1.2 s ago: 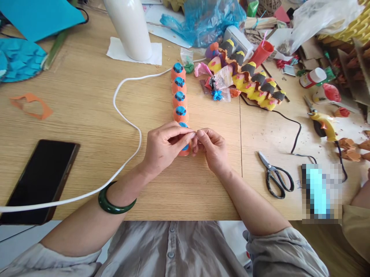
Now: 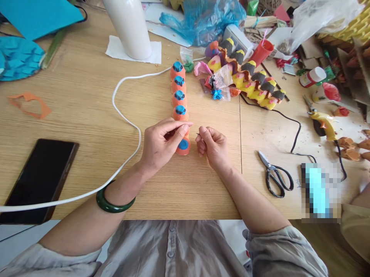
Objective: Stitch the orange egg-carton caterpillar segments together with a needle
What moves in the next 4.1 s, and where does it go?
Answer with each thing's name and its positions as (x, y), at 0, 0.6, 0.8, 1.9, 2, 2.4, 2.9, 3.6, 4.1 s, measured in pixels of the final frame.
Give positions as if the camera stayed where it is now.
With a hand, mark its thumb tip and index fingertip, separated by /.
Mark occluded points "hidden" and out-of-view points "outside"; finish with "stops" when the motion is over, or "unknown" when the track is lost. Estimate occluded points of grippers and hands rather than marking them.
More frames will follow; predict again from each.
left hand: (189, 126)/(194, 128) (198, 137)/(198, 133) (196, 135)/(196, 136) (192, 132)/(195, 132) (191, 130)/(195, 131) (190, 127)/(194, 128) (187, 124)/(191, 126) (172, 111)/(178, 111) (190, 128)/(193, 126)

